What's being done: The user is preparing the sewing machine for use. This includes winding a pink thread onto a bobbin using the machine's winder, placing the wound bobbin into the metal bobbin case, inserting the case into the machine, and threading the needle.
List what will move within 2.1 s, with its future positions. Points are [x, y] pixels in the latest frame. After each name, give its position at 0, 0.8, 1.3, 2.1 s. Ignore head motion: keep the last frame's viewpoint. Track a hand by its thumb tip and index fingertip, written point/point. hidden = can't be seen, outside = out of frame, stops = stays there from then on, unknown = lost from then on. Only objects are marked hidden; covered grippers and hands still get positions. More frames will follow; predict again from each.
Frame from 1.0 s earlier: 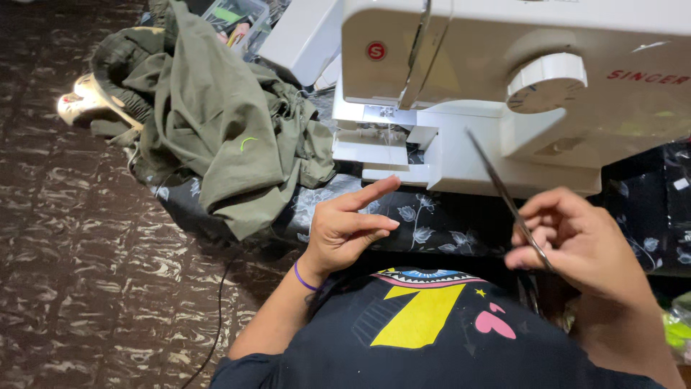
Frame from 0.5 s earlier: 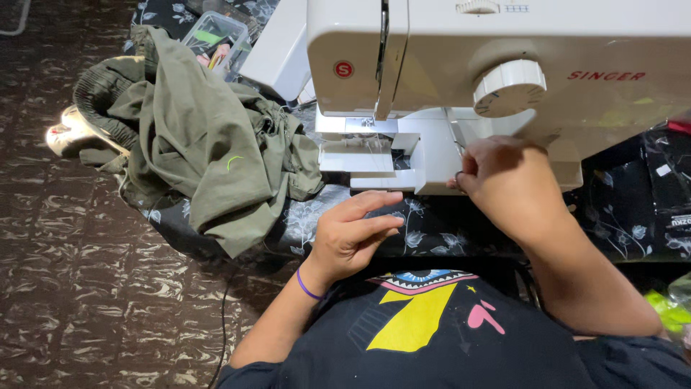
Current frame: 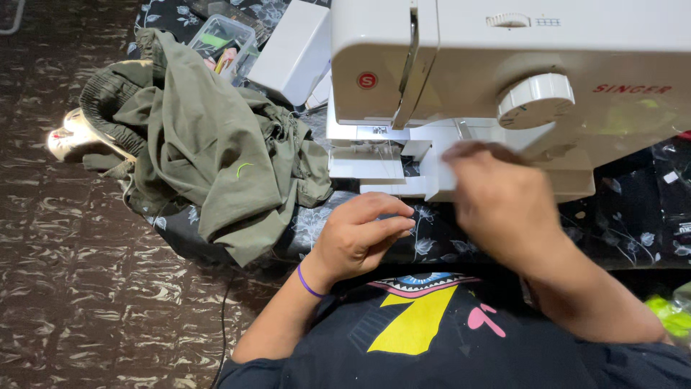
thin pink thread: hidden [378, 180] [378, 172] [376, 154]
left hand: [407, 228]/[410, 228] [370, 189]/[372, 194] [363, 177]/[355, 160] [357, 171]/[357, 168]
right hand: [462, 179]/[450, 165] [393, 181]/[385, 178] [383, 170]/[391, 166] [383, 158]/[384, 159]

